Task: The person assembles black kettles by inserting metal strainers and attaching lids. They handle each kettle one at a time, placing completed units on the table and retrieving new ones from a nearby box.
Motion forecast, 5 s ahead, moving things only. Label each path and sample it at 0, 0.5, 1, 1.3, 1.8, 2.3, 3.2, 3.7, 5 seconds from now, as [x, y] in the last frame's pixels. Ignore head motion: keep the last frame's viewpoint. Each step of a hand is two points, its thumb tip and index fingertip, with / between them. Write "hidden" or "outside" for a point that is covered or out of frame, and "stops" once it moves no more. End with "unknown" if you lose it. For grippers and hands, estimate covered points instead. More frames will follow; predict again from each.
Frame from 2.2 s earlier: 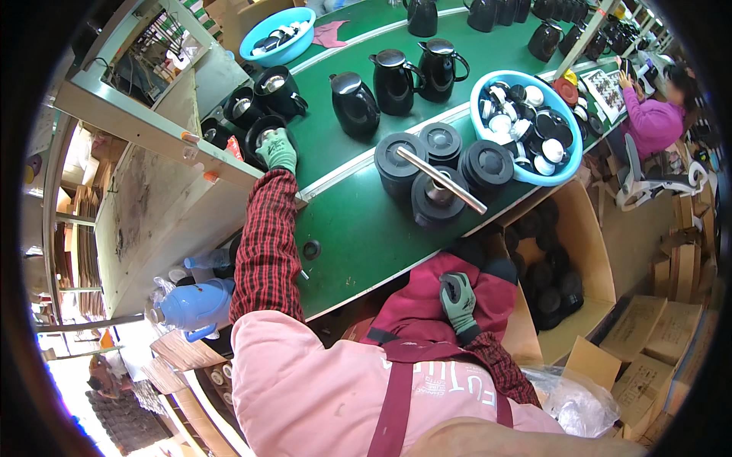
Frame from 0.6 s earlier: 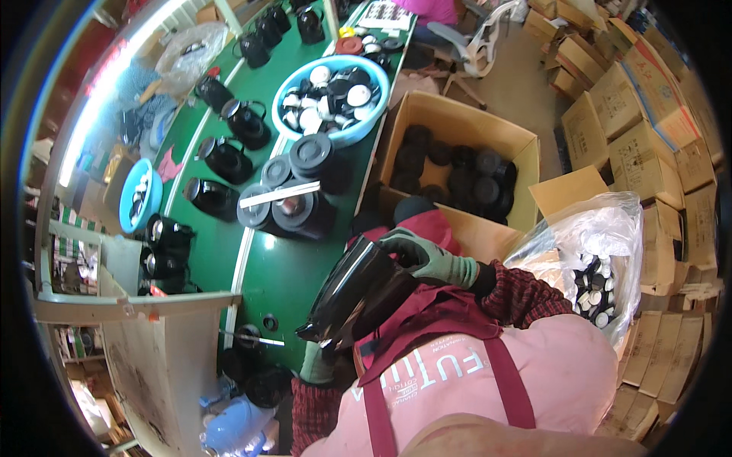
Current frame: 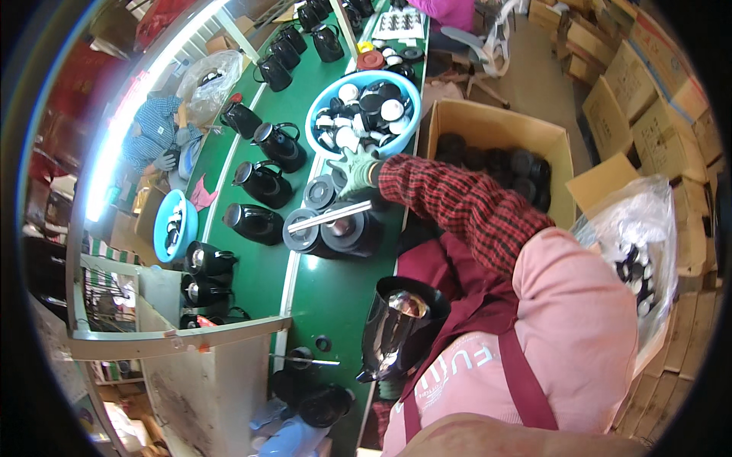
black kettle: [399, 328] [396, 306] [413, 296] [409, 300] [409, 290] [421, 297] [427, 300] [426, 292] [468, 278]
round black base cap: [352, 175] [423, 251] [460, 252] [452, 255] [447, 244] [461, 250] [467, 254] [466, 252] hidden
left hand: [399, 350]/[398, 336] [386, 340]/[388, 326] [377, 329]/[367, 314] [395, 320]/[381, 296] [371, 313]/[360, 291] [371, 310]/[359, 287] [395, 317]/[386, 293] [385, 310]/[384, 291] [486, 310]/[462, 290]
right hand: [341, 196]/[331, 156] [438, 288]/[407, 228] [476, 282]/[442, 229] [460, 281]/[434, 235] [453, 246]/[424, 217] [454, 230]/[426, 230] [472, 248]/[442, 227] [468, 258]/[447, 232] [463, 283]/[448, 266]

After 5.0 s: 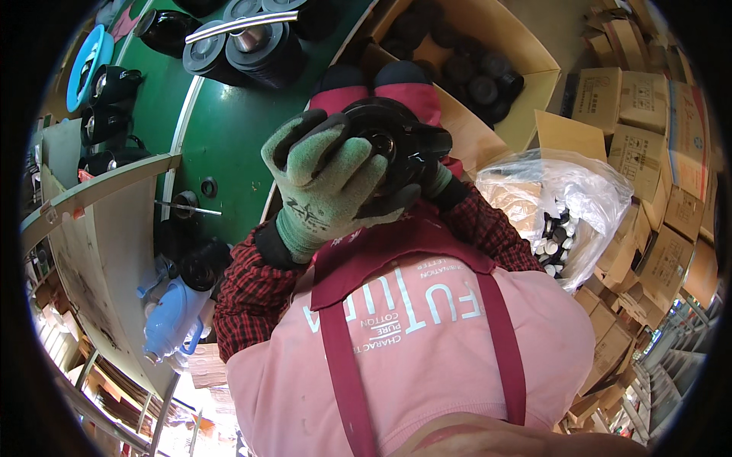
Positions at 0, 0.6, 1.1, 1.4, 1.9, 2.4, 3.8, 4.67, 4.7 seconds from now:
black kettle: [389, 146] [349, 164] [344, 173] [343, 166] [342, 169] [330, 166] [382, 144] stops
metal T-handle wrench: [244, 26] [244, 26] hidden hidden hidden hidden [318, 27] [388, 92] [386, 93]
left hand: [401, 196]/[376, 158] [371, 186]/[341, 148] [366, 195]/[349, 164] [369, 193]/[307, 127] [371, 196]/[301, 121] [363, 197]/[281, 125] [314, 97]/[295, 56] [387, 83]/[369, 83] [387, 84]/[370, 84]
right hand: [381, 150]/[369, 123] [375, 182]/[363, 141] [374, 201]/[346, 177] [370, 187]/[341, 137] [351, 158]/[321, 128] [384, 127]/[362, 110] [359, 45]/[339, 21] [387, 127]/[384, 91] [388, 126]/[386, 91]

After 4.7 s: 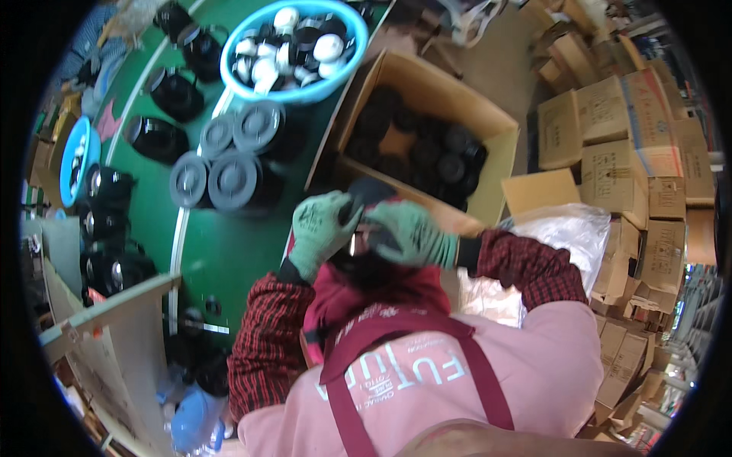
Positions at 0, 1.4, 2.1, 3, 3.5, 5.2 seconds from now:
black kettle: [366, 263] [366, 263] [366, 263] [366, 263] [352, 265] [238, 281]
metal T-handle wrench: [359, 231] [333, 244] [354, 247] [354, 249] [292, 120] [247, 120]
left hand: [359, 208]/[345, 210] [335, 250]/[325, 231] [340, 260]/[346, 240] [356, 244]/[362, 237] [356, 285]/[335, 231] [255, 305]/[233, 285]
right hand: [367, 251]/[359, 220] [312, 222]/[320, 219] [375, 254]/[377, 251] [337, 259]/[344, 275] [299, 152]/[311, 161] [279, 290]/[272, 276]

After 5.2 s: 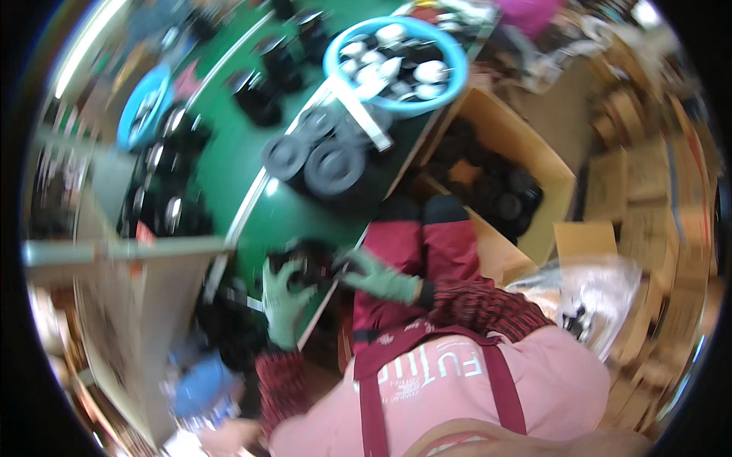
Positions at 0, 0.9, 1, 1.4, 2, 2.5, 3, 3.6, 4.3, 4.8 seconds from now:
black kettle: [309, 263] [236, 125] stops
black kettle: [183, 215] [183, 215] [183, 215] [183, 215] [183, 215] [175, 214] [221, 216] [362, 235] [394, 288] [383, 293]
white and black kettle lid: hidden hidden hidden [427, 71] [210, 102] stops
left hand: [314, 292]/[298, 267] [190, 186]/[164, 180] [199, 187]/[180, 175] [237, 171]/[221, 148] [231, 101]/[196, 90] [203, 165]/[163, 170] [236, 238]/[227, 213] [303, 290]/[307, 269] [336, 305]/[353, 283] [346, 298]/[358, 277]
right hand: [344, 282]/[340, 268] [445, 211]/[449, 194] [449, 151]/[459, 132] [417, 79]/[434, 59] [450, 111]/[441, 94] [478, 167]/[472, 158] [402, 227]/[395, 208] [411, 262]/[420, 233] [437, 293]/[427, 244] [429, 296]/[416, 261]

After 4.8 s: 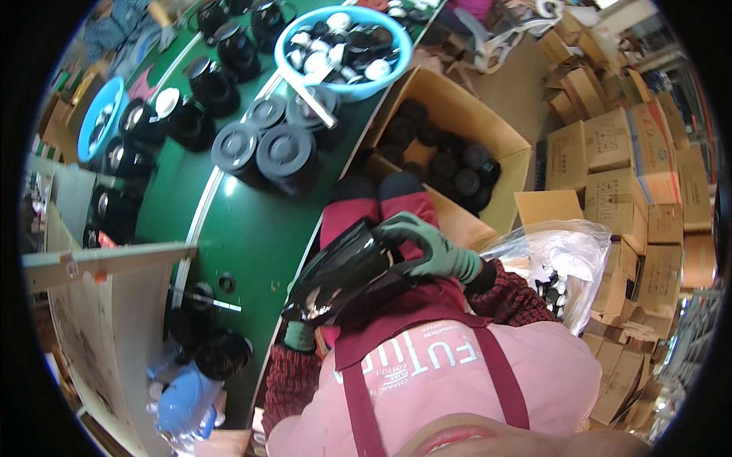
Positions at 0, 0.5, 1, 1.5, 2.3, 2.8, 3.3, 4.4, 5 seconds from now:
black kettle: [347, 274] [314, 274] [278, 264] [266, 252] [281, 269] [302, 240] [329, 221] [343, 257] [353, 253]
round black base cap: [284, 150] [284, 150] [278, 158] [269, 147] [308, 219] [310, 194] [367, 192] [397, 228] [395, 216]
left hand: [309, 283]/[319, 261] [309, 262]/[315, 245] [296, 240]/[301, 228] [285, 236]/[290, 226] [289, 249]/[292, 238] [337, 201]/[340, 191] [360, 196]/[363, 183] [305, 270]/[288, 244] [307, 247]/[304, 222]
right hand: [393, 270]/[374, 234] [277, 188]/[276, 142] [269, 198]/[257, 151] [253, 184]/[252, 124] [304, 259]/[282, 194] [305, 218]/[310, 166] [348, 212]/[364, 162] [393, 211]/[369, 204] [392, 212]/[387, 178]

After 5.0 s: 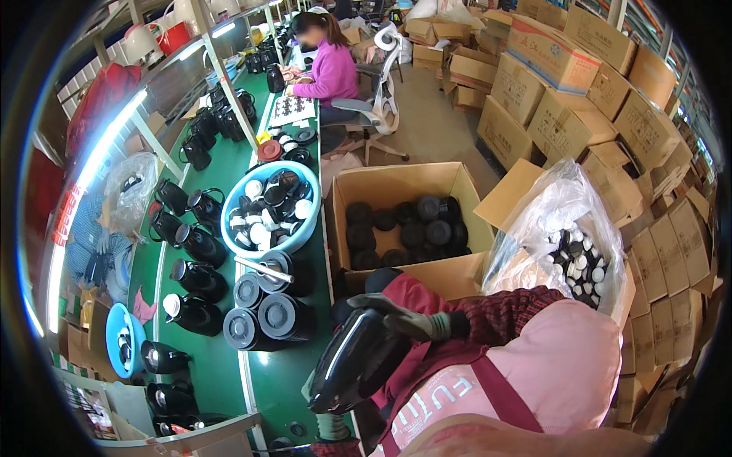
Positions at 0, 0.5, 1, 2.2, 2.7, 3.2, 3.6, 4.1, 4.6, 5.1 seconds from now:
black kettle: [358, 360] [370, 356] [365, 356] [398, 326] [395, 345] [400, 345] [396, 350] [407, 315] [400, 333] [391, 332]
round black base cap: [377, 313] [391, 313] [395, 310] hidden hidden hidden hidden [396, 280] [383, 316] [382, 323]
metal T-handle wrench: [265, 270] [265, 270] [265, 270] [265, 270] hidden hidden hidden hidden [264, 272] [370, 306]
left hand: [328, 374]/[318, 358] [340, 378]/[322, 359] [344, 379]/[325, 358] [406, 363]/[375, 337] [421, 359]/[388, 355] [418, 363]/[385, 344] [412, 358]/[361, 346] [412, 366]/[368, 331] [407, 351]/[387, 326] [356, 312]/[345, 296]
right hand: [369, 314]/[350, 293] [371, 313]/[351, 312] [376, 302]/[355, 295] [410, 316]/[391, 305] [414, 350]/[390, 321] [412, 353]/[393, 323] [415, 352]/[397, 326] [394, 288]/[377, 282] [256, 272]/[247, 260] [394, 300]/[371, 294]

